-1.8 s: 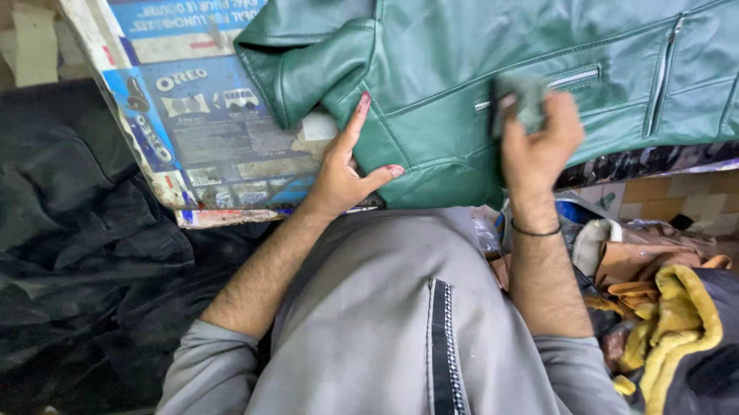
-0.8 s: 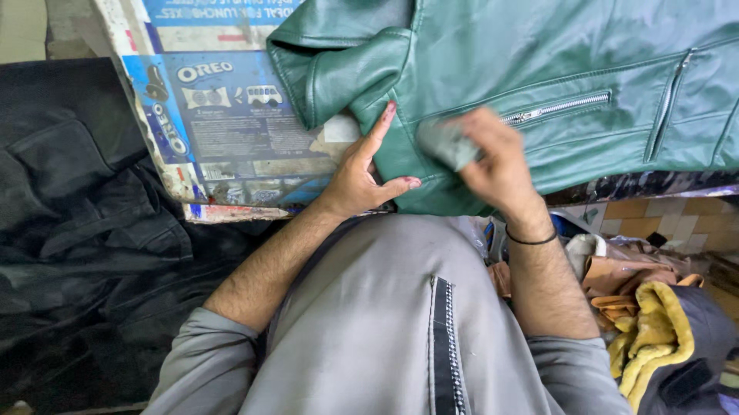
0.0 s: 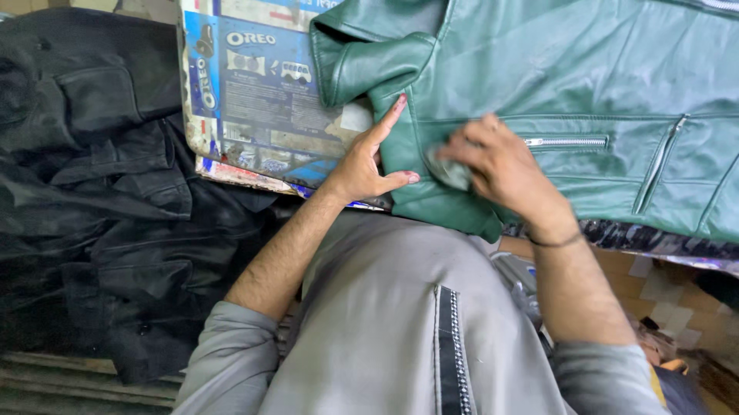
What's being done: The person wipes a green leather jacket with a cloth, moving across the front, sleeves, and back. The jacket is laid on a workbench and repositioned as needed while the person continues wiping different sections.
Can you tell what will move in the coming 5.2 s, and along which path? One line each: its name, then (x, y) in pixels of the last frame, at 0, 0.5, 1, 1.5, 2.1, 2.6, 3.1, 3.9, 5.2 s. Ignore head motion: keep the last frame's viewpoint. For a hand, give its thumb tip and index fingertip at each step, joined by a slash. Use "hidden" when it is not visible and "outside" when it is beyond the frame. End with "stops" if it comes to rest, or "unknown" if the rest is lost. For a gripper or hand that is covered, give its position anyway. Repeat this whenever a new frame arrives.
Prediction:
green leather jacket: (548, 92) (548, 98) (556, 95) (548, 91) (539, 91) (533, 91) (530, 89) (536, 89) (547, 83)
grey-green wiping cloth: (448, 168) (448, 178) (492, 132) (464, 134) (502, 117) (494, 168) (439, 181) (520, 176) (493, 162)
left hand: (414, 181)/(402, 100) (410, 179)/(399, 99) (417, 160)/(423, 128) (410, 162)/(422, 126) (406, 162)/(420, 126) (420, 194)/(420, 152) (413, 192)/(425, 164) (410, 195)/(422, 167) (407, 194)/(419, 163)
right hand: (473, 168)/(440, 153) (478, 176)/(452, 154) (492, 143)/(501, 131) (487, 136)/(493, 118) (501, 128)/(510, 110) (516, 176)/(494, 148) (483, 193)/(460, 168) (542, 187)/(524, 163) (519, 176)/(506, 143)

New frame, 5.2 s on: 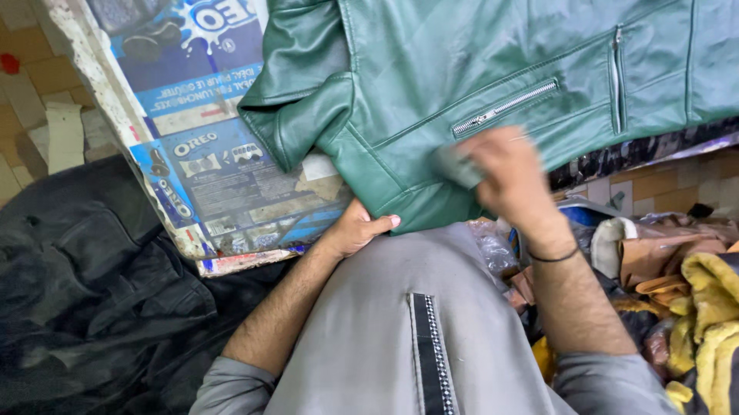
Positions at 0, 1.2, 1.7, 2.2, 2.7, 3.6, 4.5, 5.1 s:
green leather jacket: (479, 69) (459, 58) (497, 49) (560, 34) (593, 22) outside outside outside
grey-green wiping cloth: (457, 167) (471, 106) (594, 88) outside outside outside outside outside
left hand: (396, 221)/(398, 186) (388, 220)/(392, 183) (397, 204)/(383, 158) (399, 157)/(405, 154) (418, 146)/(426, 133) (402, 91)/(366, 93) (429, 123)/(401, 112) (463, 119)/(414, 115)
right hand: (487, 169)/(459, 147) (461, 132)/(468, 101) (584, 109)/(596, 76) outside outside outside outside outside

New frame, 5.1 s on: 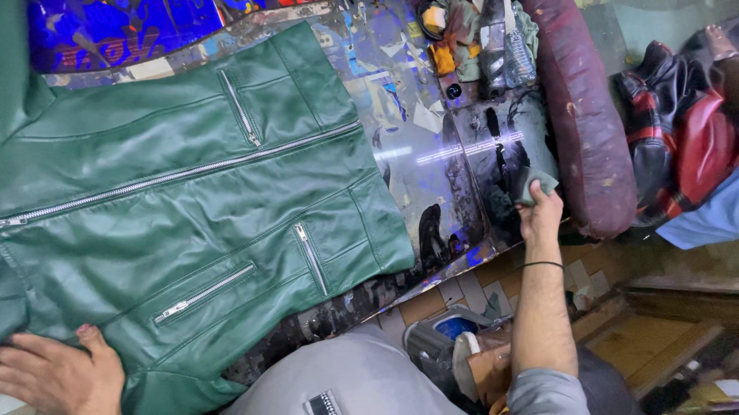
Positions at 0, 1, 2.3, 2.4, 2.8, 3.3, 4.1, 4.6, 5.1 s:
green leather jacket: (179, 207) (179, 207) (179, 207) (179, 207) (183, 226) (180, 233) (185, 241) stops
grey-green wiping cloth: (536, 184) (501, 187) hidden hidden (103, 358) (30, 396) outside outside outside
left hand: (86, 330)/(16, 345) (92, 320)/(15, 340) (36, 366)/outside outside outside outside outside outside outside
right hand: (536, 181)/(534, 175) (522, 196)/(515, 182) unknown

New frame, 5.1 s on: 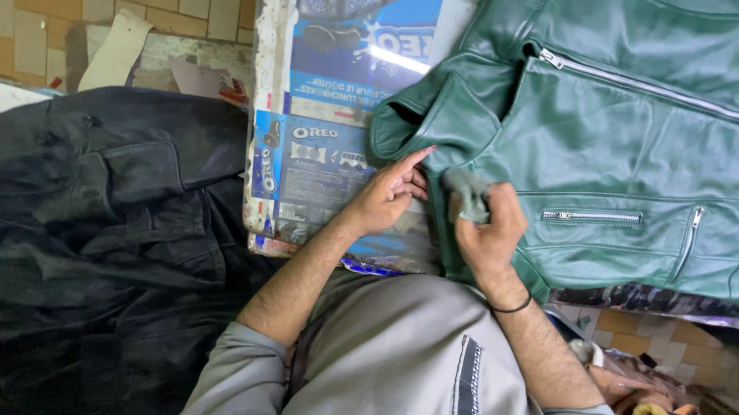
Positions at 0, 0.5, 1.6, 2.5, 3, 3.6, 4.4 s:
grey-green wiping cloth: (466, 193) (480, 203) (460, 203) (444, 222) (425, 234) (434, 247) (467, 218)
left hand: (409, 197)/(432, 148) (406, 200)/(429, 145) (416, 203)/(431, 148) (437, 240)/(435, 224) (444, 237)/(430, 223) (447, 243)/(431, 227) (447, 251)/(437, 220)
right hand: (461, 196)/(476, 196) (472, 202)/(487, 199) (470, 211)/(461, 191) (464, 225)/(448, 207) (448, 235)/(418, 223) (470, 243)/(430, 240) (489, 230)/(467, 207)

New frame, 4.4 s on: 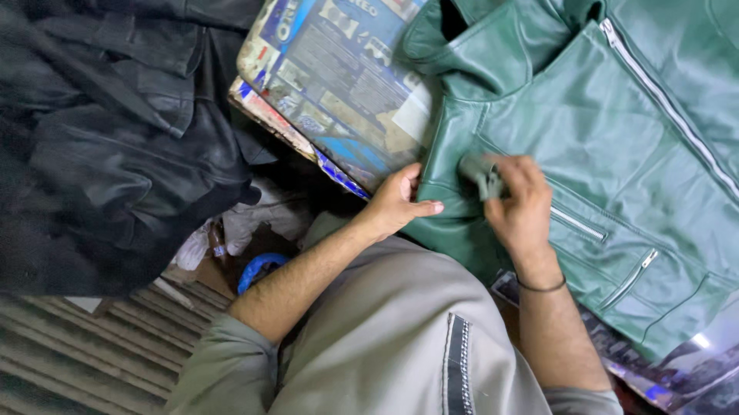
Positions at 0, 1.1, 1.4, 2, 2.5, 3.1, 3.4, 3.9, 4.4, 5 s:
green leather jacket: (600, 144) (599, 144) (598, 146) (593, 171) (585, 185) (569, 184) (562, 193) (597, 192) (606, 170) (709, 292)
grey-green wiping cloth: (483, 175) (474, 189) (491, 129) (462, 190) (498, 166) (490, 152) (465, 205) (556, 309) (506, 291) (446, 276)
left hand: (441, 208)/(443, 177) (436, 209)/(441, 174) (434, 210)/(441, 173) (429, 206)/(449, 146) (422, 209)/(447, 152) (419, 207)/(444, 146) (413, 212)/(438, 150) (411, 211)/(432, 143) (400, 159)/(414, 142) outside
right hand: (496, 195)/(489, 163) (494, 205)/(474, 170) (500, 150)/(506, 117) (465, 205)/(484, 172) (493, 183)/(520, 153) (491, 173)/(511, 133) (458, 229)/(474, 193) (549, 305)/(570, 303) (517, 296)/(521, 276) (449, 293)/(435, 262)

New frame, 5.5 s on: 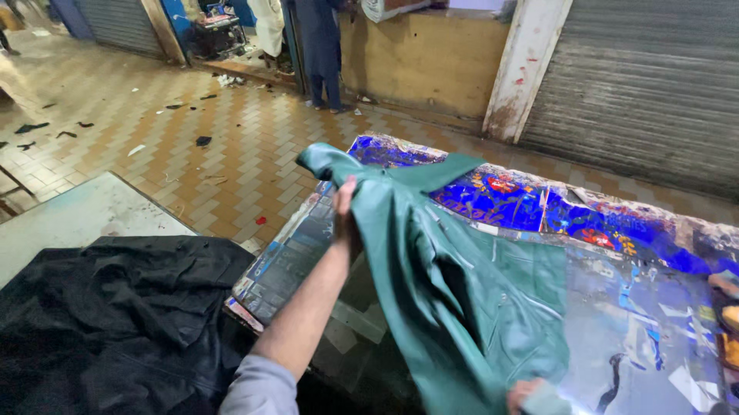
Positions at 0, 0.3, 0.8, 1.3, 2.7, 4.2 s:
green leather jacket: (462, 277) (401, 259) (399, 253) (368, 305) (372, 285) (541, 297)
grey-green wiping cloth: (545, 401) hidden hidden hidden outside outside
left hand: (348, 182)/(368, 181) (299, 258)/(310, 258) (464, 163)/(442, 158) (400, 265)/(391, 249) (566, 358)/(542, 338) (674, 405)/(677, 400)
right hand: (496, 382)/(478, 372) (489, 329)/(475, 322) (486, 312)/(474, 305) outside/(591, 405) outside outside

